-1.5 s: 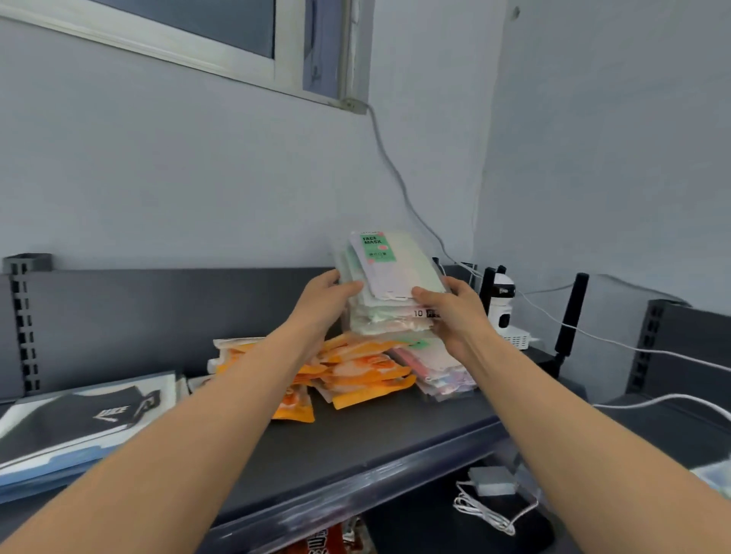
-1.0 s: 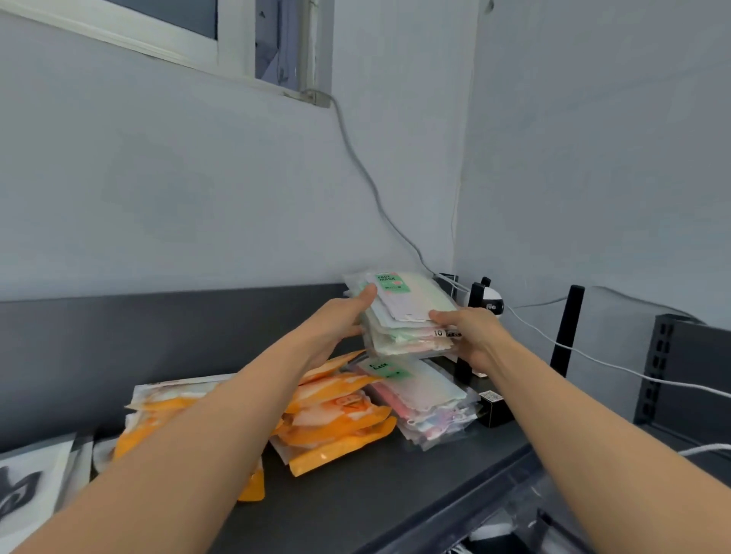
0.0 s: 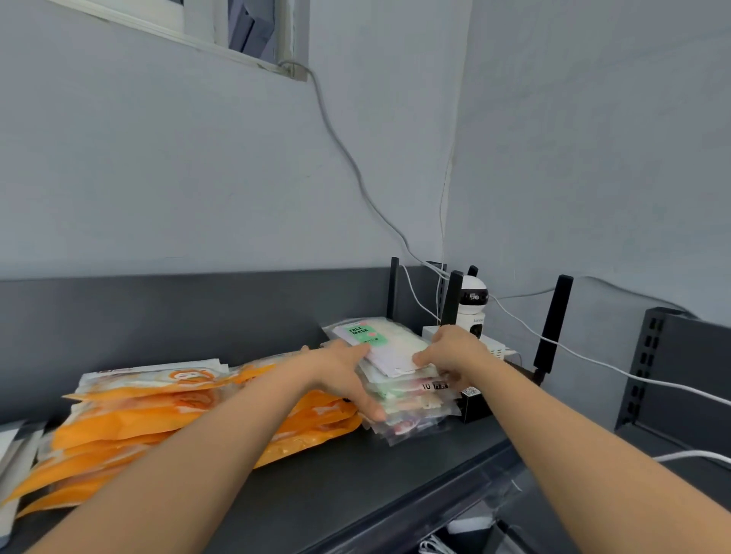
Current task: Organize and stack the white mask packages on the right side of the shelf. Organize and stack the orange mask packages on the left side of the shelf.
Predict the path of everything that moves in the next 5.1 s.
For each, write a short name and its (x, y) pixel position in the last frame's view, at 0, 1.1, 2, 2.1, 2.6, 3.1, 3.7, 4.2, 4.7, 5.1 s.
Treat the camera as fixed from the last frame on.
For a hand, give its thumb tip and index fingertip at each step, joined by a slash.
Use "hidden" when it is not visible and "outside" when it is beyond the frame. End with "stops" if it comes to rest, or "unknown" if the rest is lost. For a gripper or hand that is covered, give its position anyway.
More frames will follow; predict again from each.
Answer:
white face mask packs in clear plastic: (392, 363) (374, 367) stops
stack of orange mask packs: (131, 425) (136, 431) (159, 415) (160, 398) (113, 384) (95, 380) (115, 377) (122, 373) (114, 380) (85, 341)
left hand: (387, 409)/(367, 343) (119, 388)/(77, 383) (140, 394)/(103, 405) (134, 394)/(84, 388) (63, 449)/(47, 353) (67, 424)/(55, 365) (91, 418)/(89, 375) (97, 403)/(88, 367) (91, 432)/(86, 383) (51, 380)/(53, 351)
right hand: (417, 362)/(430, 351) (183, 376)/(203, 405) (174, 410)/(220, 362) (168, 416)/(217, 367) (147, 423)/(155, 360) (133, 380)/(162, 330) (114, 365)/(159, 345) (132, 339)/(189, 337) (109, 360)/(172, 350) (119, 369)/(147, 334)

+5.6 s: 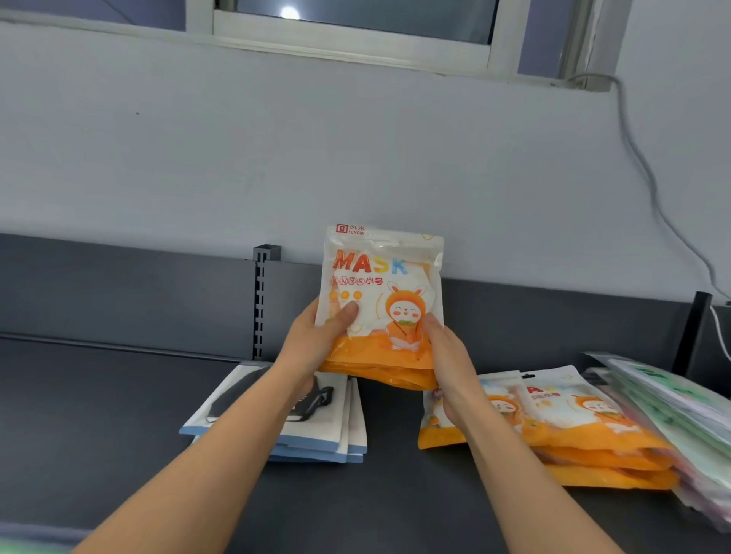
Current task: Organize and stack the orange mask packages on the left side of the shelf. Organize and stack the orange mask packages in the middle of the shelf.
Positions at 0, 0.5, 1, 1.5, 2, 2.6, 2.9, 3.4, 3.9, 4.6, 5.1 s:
stack of orange mask packs: (380, 306) (312, 330) (134, 376) outside outside outside outside outside outside outside hidden
left hand: (357, 303)/(352, 297) (268, 322)/(261, 315) (51, 387)/(65, 387) outside outside outside outside outside outside outside (173, 382)/(181, 389)
right hand: (425, 311)/(413, 317) (357, 339)/(367, 341) (211, 364)/(231, 369) outside outside outside outside outside outside (17, 374)/(54, 357) (221, 445)/(249, 420)

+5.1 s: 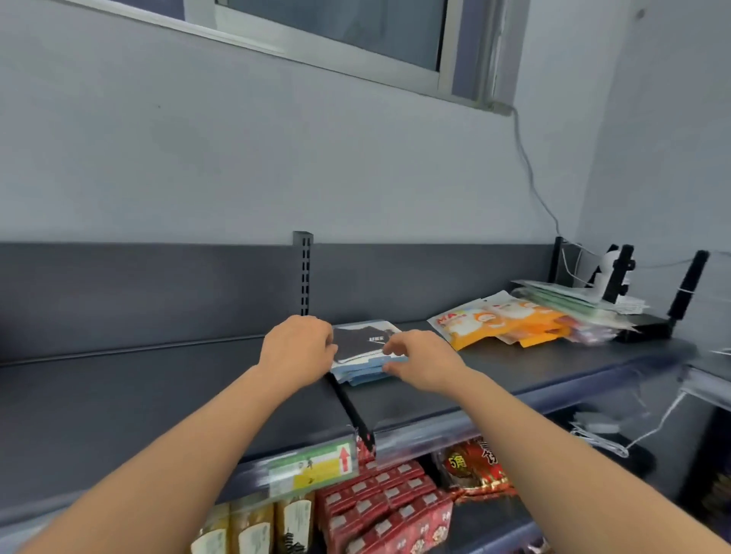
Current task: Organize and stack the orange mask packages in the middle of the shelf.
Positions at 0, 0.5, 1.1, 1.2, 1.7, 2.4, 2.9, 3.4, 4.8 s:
stack of orange mask packs: (500, 321) (500, 321) (498, 322) (495, 321) (501, 320) (495, 329) (489, 293) (484, 298) (401, 287)
left hand: (332, 335)/(327, 342) (456, 327)/(446, 330) (479, 324)/(453, 316) (482, 321)/(459, 315) (483, 313)/(454, 303) (491, 314)/(464, 314) (499, 308)/(453, 268) (497, 322)/(465, 293) (376, 288)/(373, 289)
right hand: (384, 364)/(384, 350) (498, 345)/(498, 339) (537, 302)/(534, 301) (532, 309)/(533, 306) (526, 282)/(523, 298) (506, 316)/(503, 321) (503, 315)/(497, 290) (495, 327)/(489, 298) (424, 275)/(402, 293)

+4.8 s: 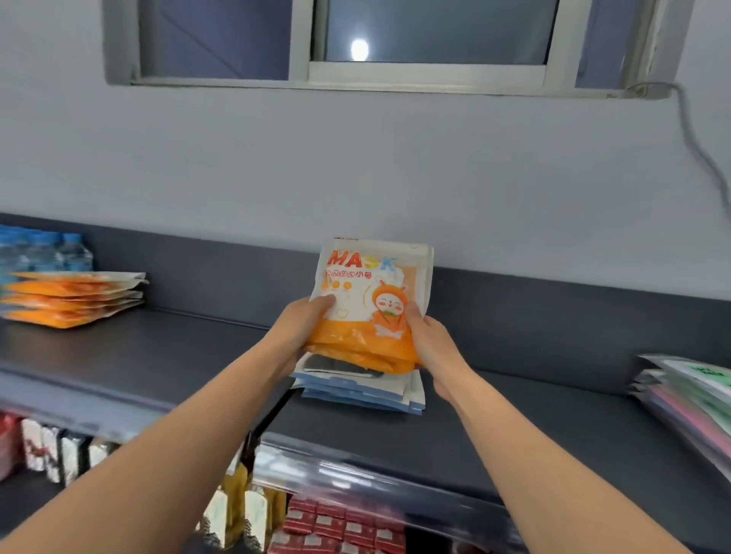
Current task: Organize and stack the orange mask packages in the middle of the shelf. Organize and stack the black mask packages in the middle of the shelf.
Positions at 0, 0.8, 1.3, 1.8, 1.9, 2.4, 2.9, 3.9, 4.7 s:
stack of orange mask packs: (369, 305) (223, 309) (191, 307) (178, 313) (179, 315) (174, 320) (170, 318) (156, 312) (156, 312)
left hand: (331, 298)/(338, 301) (135, 281)/(144, 268) (114, 273)/(118, 265) (109, 285)/(115, 278) (106, 285)/(113, 278) (108, 284)/(104, 280) (102, 324)/(123, 278) (192, 303)/(205, 283) (332, 360)/(317, 361)
right hand: (408, 298)/(396, 317) (219, 290)/(228, 320) (184, 280)/(191, 315) (170, 287)/(170, 321) (167, 290)/(171, 321) (161, 287)/(173, 319) (167, 282)/(165, 312) (228, 296)/(241, 310) (385, 361)/(409, 376)

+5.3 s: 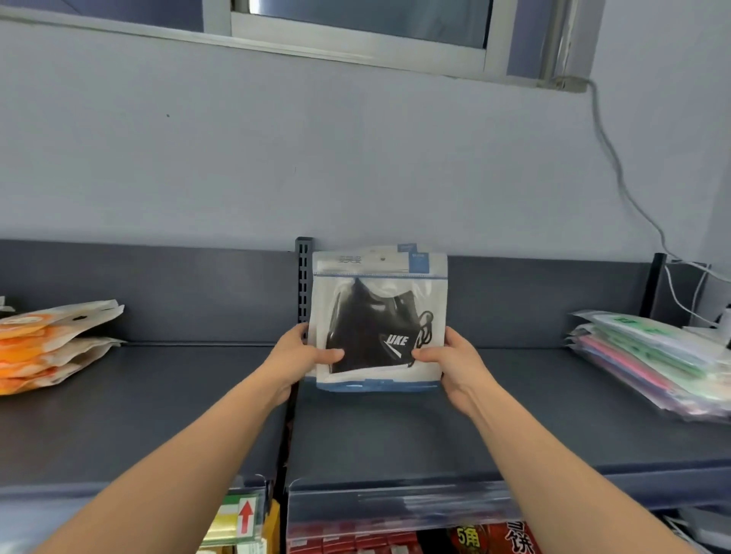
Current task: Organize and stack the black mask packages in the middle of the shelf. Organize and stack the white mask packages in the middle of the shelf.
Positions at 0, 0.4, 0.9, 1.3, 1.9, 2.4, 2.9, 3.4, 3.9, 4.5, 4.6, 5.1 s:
white face mask packs in clear plastic: (659, 355) (659, 355) (659, 355) (659, 355) (659, 355) (659, 355) (659, 355) (659, 355) (657, 356) (635, 362) (635, 363) (620, 361)
stack of black mask packs: (377, 320) (379, 330) (303, 322) (195, 341) (164, 367) (168, 372) (127, 373) stops
left hand: (343, 357)/(320, 331) (344, 386)/(330, 338) (262, 352)/(263, 345) (129, 359)/(131, 326) (75, 374)/(84, 373) (90, 364)/(107, 356) (304, 350)/(298, 355) (518, 360)/(505, 366) (621, 344)/(590, 360) (630, 334)/(623, 355) (629, 344)/(623, 357) (613, 352)/(607, 353)
right hand: (413, 363)/(414, 337) (419, 382)/(412, 350) (349, 341)/(347, 327) (232, 347)/(229, 350) (185, 368)/(199, 378) (186, 355)/(207, 365) (372, 358)/(380, 358) (601, 353)/(599, 357) (698, 331)/(730, 352) (659, 339)/(699, 368) (660, 335)/(695, 366) (643, 344)/(657, 361)

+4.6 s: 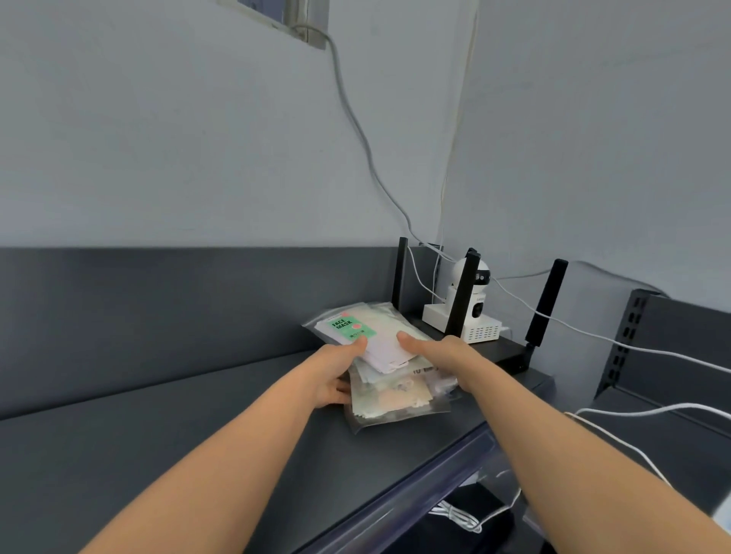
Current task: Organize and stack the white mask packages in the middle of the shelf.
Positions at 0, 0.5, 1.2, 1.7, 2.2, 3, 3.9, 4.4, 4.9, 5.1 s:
white face mask packs in clear plastic: (380, 356) (371, 357) (317, 320) (308, 316) (304, 307) (48, 405) hidden outside outside hidden
left hand: (370, 340)/(369, 353) (357, 352)/(354, 352) (308, 356)/(280, 297) (291, 383)/(274, 319) (281, 355)/(273, 344) outside/(11, 444) unknown
right hand: (394, 327)/(427, 348) (382, 338)/(397, 351) (324, 373)/(333, 325) (301, 377)/(320, 336) (325, 351)/(322, 334) (143, 394)/(128, 387) outside outside outside outside

